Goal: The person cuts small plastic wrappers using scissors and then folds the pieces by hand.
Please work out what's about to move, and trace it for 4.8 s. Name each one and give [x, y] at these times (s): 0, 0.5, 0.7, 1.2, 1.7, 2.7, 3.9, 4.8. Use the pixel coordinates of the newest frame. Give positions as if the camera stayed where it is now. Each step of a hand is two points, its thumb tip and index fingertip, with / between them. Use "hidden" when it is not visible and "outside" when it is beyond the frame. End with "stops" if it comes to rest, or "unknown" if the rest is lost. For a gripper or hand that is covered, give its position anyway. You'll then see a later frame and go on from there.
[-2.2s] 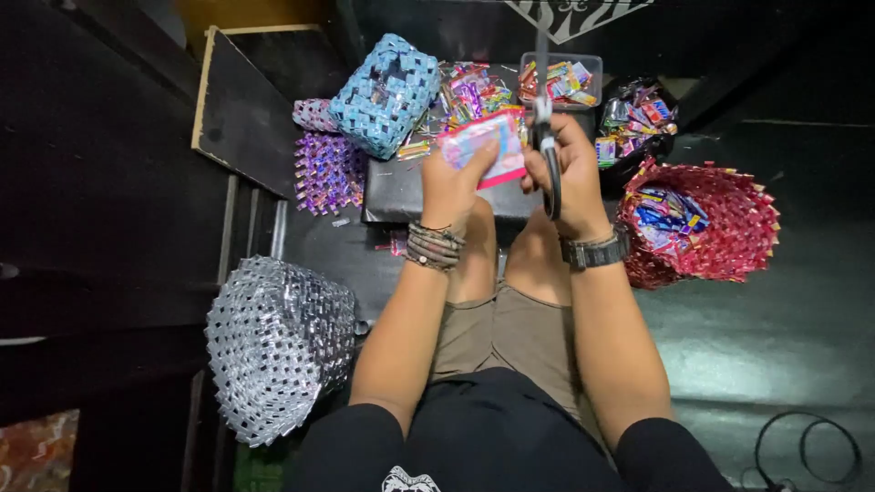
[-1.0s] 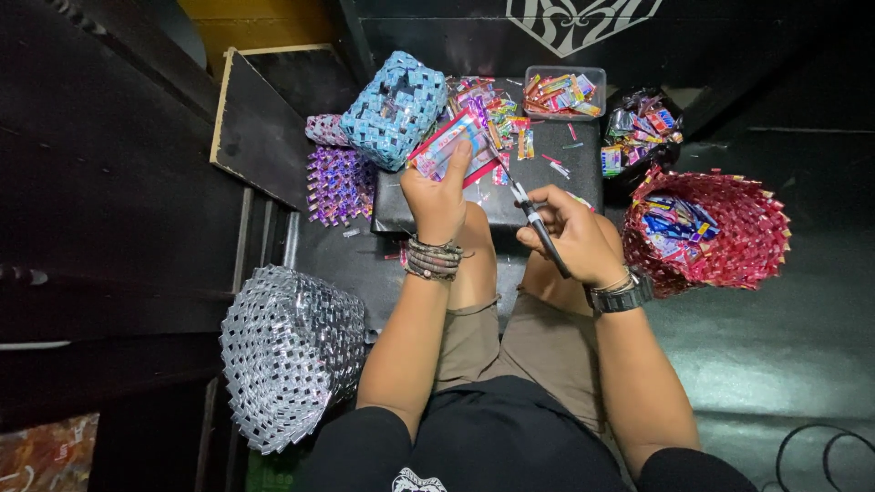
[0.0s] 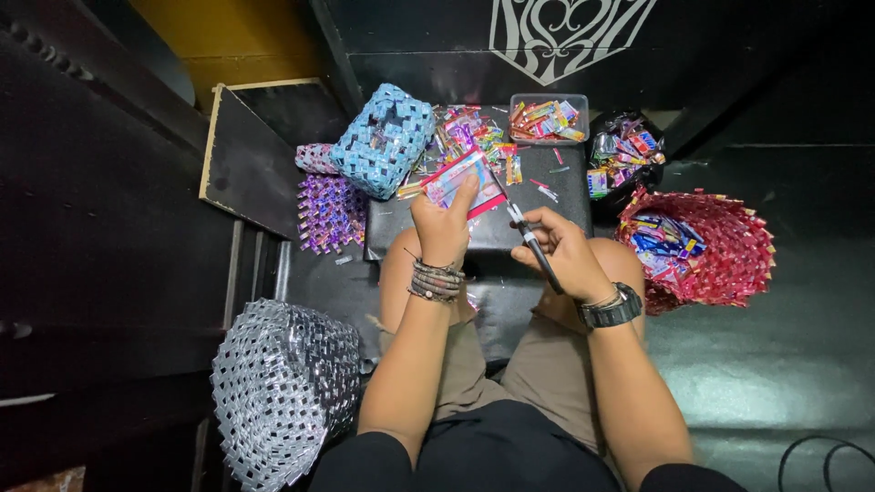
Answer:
black-handled scissors: [515, 215] [513, 205] [513, 203] [513, 197] [506, 197] [501, 210] stops
pink-edged plastic wrapper: [463, 184] [466, 183] [468, 181] [453, 178] [442, 185] [483, 195] [483, 208] [481, 208]
left hand: [478, 182]/[465, 174] [479, 181]/[464, 171] [481, 179]/[467, 171] [449, 177]/[446, 173] [429, 184]/[436, 188] [466, 208]/[465, 205] [476, 207]/[476, 206] [473, 202]/[471, 210]
right hand: [514, 252]/[520, 223] [514, 243]/[518, 217] [514, 241]/[520, 215] [506, 232]/[527, 206] [508, 225]/[524, 199] [496, 197]/[501, 192] [507, 183]/[492, 182] [485, 194]/[490, 198]

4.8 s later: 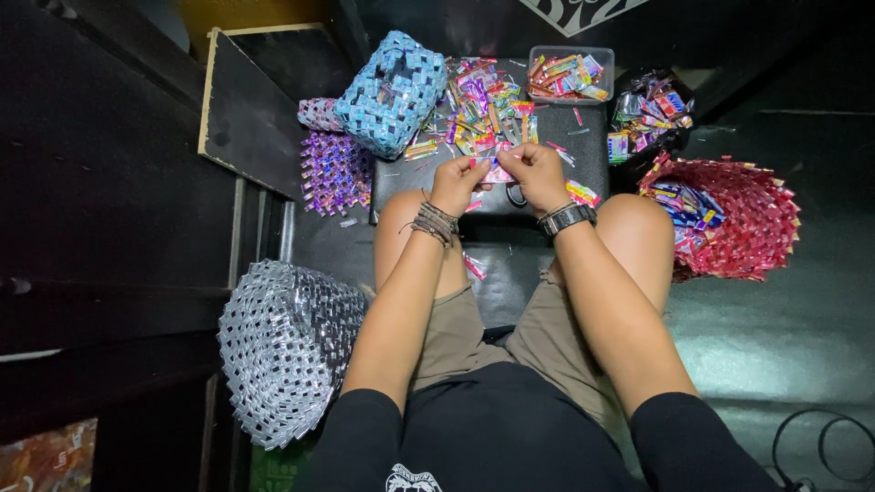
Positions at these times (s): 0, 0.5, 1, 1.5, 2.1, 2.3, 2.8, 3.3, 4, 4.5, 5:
right hand: [499, 153]/[504, 158] [500, 155]/[502, 157] [500, 156]/[502, 156] [496, 156]/[500, 159] [503, 148]/[508, 156] [502, 151]/[506, 158] [506, 148]/[507, 158] [496, 158]/[500, 161] [509, 147]/[512, 156] [500, 160]/[501, 161] [493, 175]/[497, 179]

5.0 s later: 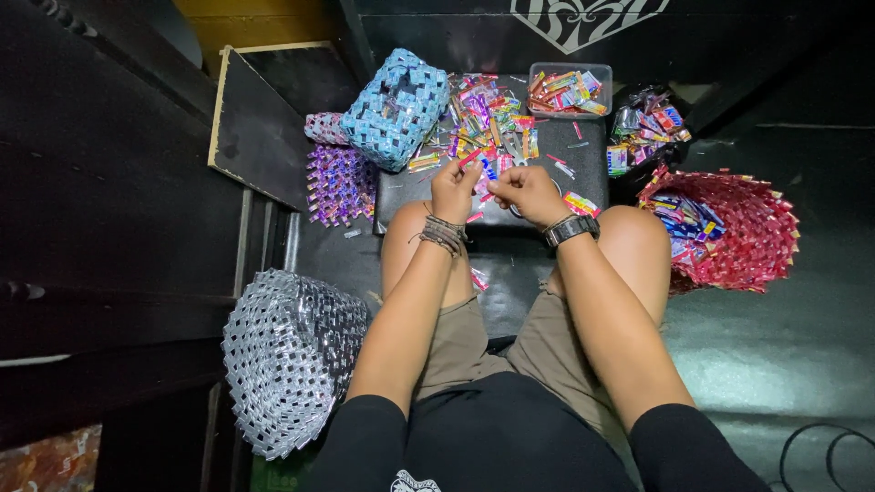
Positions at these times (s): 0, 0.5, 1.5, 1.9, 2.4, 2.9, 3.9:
pink-edged plastic wrapper: [483, 175] [492, 176] [498, 179] [502, 181] [506, 181] [506, 185] [508, 177]
left hand: [477, 164]/[475, 172] [489, 169]/[480, 180] [494, 176]/[490, 187] [502, 183]/[495, 186] [505, 186]/[495, 185] [506, 191]/[500, 189] [506, 196]/[500, 196]
right hand: [492, 186]/[496, 190] [500, 178]/[497, 184] [503, 165]/[503, 170] [509, 160]/[508, 167] [513, 157]/[510, 166] [499, 168]/[504, 168] [516, 154]/[517, 167]

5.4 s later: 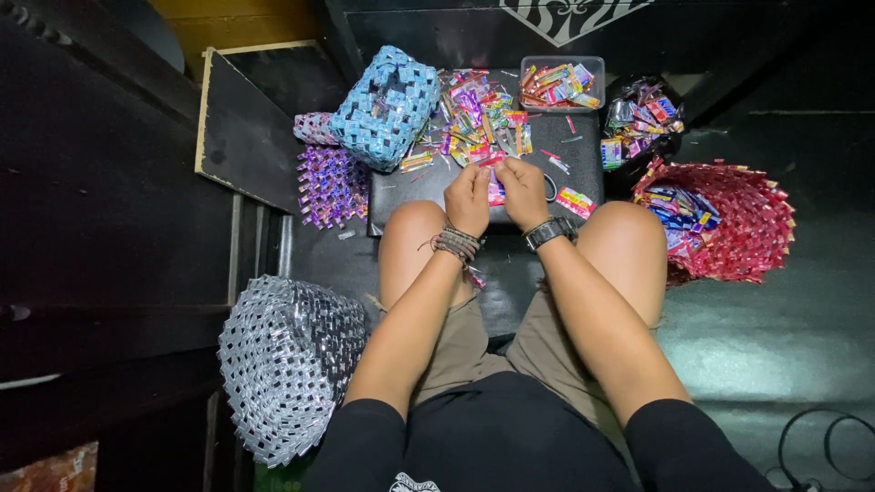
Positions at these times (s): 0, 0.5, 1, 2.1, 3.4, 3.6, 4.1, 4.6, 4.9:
black-handled scissors: [520, 160] [520, 160] [520, 160] [517, 161] [534, 165] [535, 187] [515, 194] stops
pink-edged plastic wrapper: [494, 183] [499, 184] [491, 178] [478, 156] [482, 135] [478, 134] [493, 141] stops
left hand: [486, 170]/[486, 186] [489, 171]/[486, 190] [477, 170]/[484, 179] [467, 164]/[461, 174] [468, 148]/[462, 157] [464, 141]/[460, 157] [479, 150]/[470, 163] stops
right hand: [498, 164]/[504, 189] [511, 157]/[507, 174] [480, 192]/[485, 166] [514, 197]/[528, 184] [533, 192]/[537, 173] [540, 225]/[538, 192] [519, 233]/[522, 200] [523, 226]/[525, 195] [523, 226]/[524, 195]

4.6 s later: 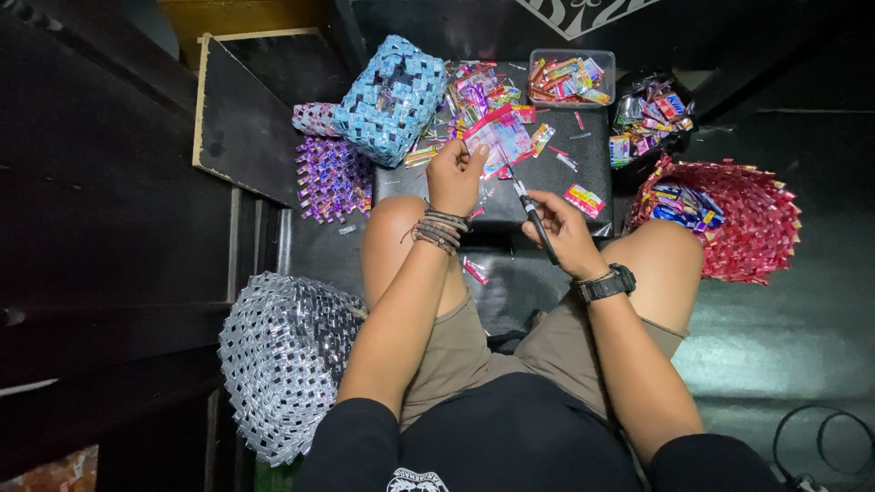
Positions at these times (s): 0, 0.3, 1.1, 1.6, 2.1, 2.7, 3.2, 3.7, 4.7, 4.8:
pink-edged plastic wrapper: [498, 139] [498, 139] [500, 138] [507, 144] [512, 147] [515, 150] [513, 156] [517, 159] [488, 144] [484, 143]
left hand: [482, 147]/[474, 164] [481, 147]/[473, 164] [481, 146]/[475, 165] [491, 151]/[482, 166] [495, 154]/[486, 167] [496, 158]/[491, 168] [497, 146]/[497, 147] [502, 150]/[501, 153] [486, 132]/[484, 134] [476, 131]/[479, 130]
right hand: [525, 226]/[527, 193] [525, 225]/[527, 193] [525, 227]/[528, 195] [528, 225]/[532, 194] [528, 223]/[532, 193] [529, 223]/[533, 194] [527, 226]/[531, 198] [527, 226]/[531, 196] [517, 206]/[533, 182] [520, 210]/[533, 181]

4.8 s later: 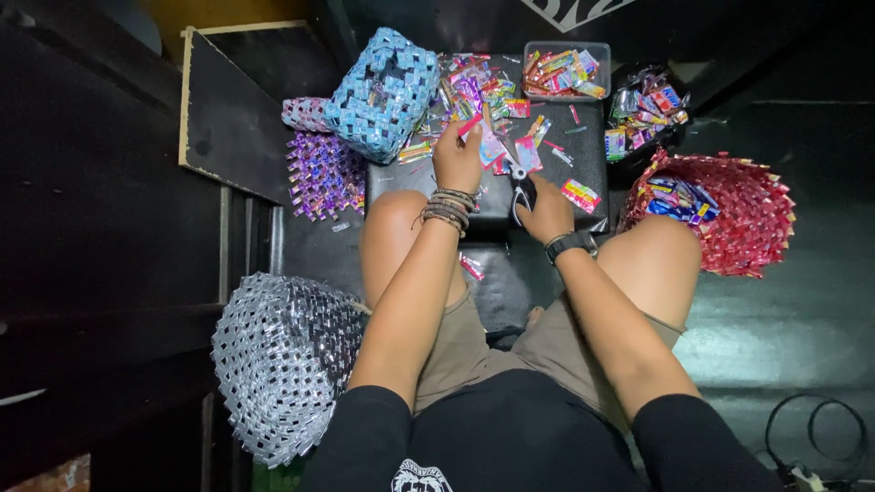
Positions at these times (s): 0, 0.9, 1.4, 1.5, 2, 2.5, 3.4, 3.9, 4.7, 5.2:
black-handled scissors: [517, 172] [527, 187] stops
pink-edged plastic wrapper: [481, 139] [491, 146] [500, 149] [500, 149] [485, 147] [493, 146] [506, 165] [513, 158] [488, 147] [514, 167]
left hand: [474, 127]/[476, 127] [475, 136]/[477, 132] [493, 151]/[495, 149] [491, 151]/[493, 148] [471, 149]/[475, 155] [475, 147]/[475, 145] [508, 158]/[500, 185] [511, 165]/[512, 180] [499, 138]/[507, 148] [518, 184]/[529, 183]
right hand: [517, 207]/[531, 177] [482, 169]/[496, 146] [514, 135]/[518, 165] [513, 135]/[516, 167] [500, 150]/[499, 137] [497, 163]/[498, 161] [494, 191]/[497, 197] [511, 179]/[505, 193] [512, 165]/[513, 158] [522, 159]/[521, 153]

